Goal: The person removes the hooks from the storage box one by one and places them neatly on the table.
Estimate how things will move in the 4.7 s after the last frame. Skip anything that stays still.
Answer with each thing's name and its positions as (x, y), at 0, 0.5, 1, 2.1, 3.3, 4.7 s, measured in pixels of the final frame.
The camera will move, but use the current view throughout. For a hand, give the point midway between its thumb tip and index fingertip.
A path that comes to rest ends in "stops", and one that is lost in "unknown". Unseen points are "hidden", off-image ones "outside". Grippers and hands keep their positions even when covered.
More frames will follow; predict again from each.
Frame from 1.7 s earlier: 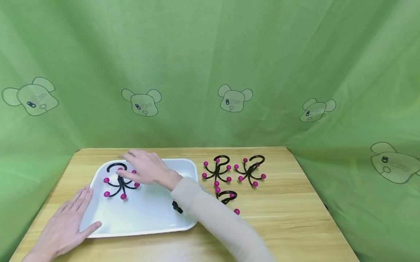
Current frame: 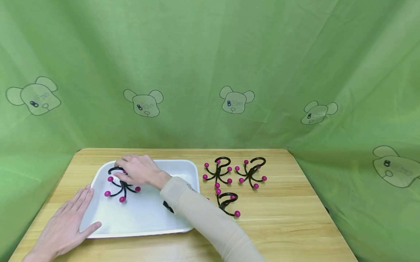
black multi-prong hook with pink ball tips: (123, 183) (125, 186) (132, 185) (147, 179) (192, 176) (246, 178)
right hand: (127, 169) (129, 170) (136, 172) (155, 163) (207, 157) (269, 162)

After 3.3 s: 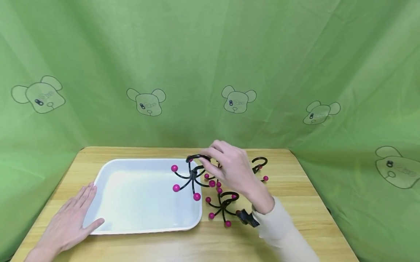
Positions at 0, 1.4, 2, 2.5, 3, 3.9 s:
black multi-prong hook with pink ball tips: (194, 175) (247, 177) (262, 183) (263, 194) (260, 201) (259, 201)
right hand: (209, 156) (270, 161) (286, 169) (283, 183) (280, 190) (280, 190)

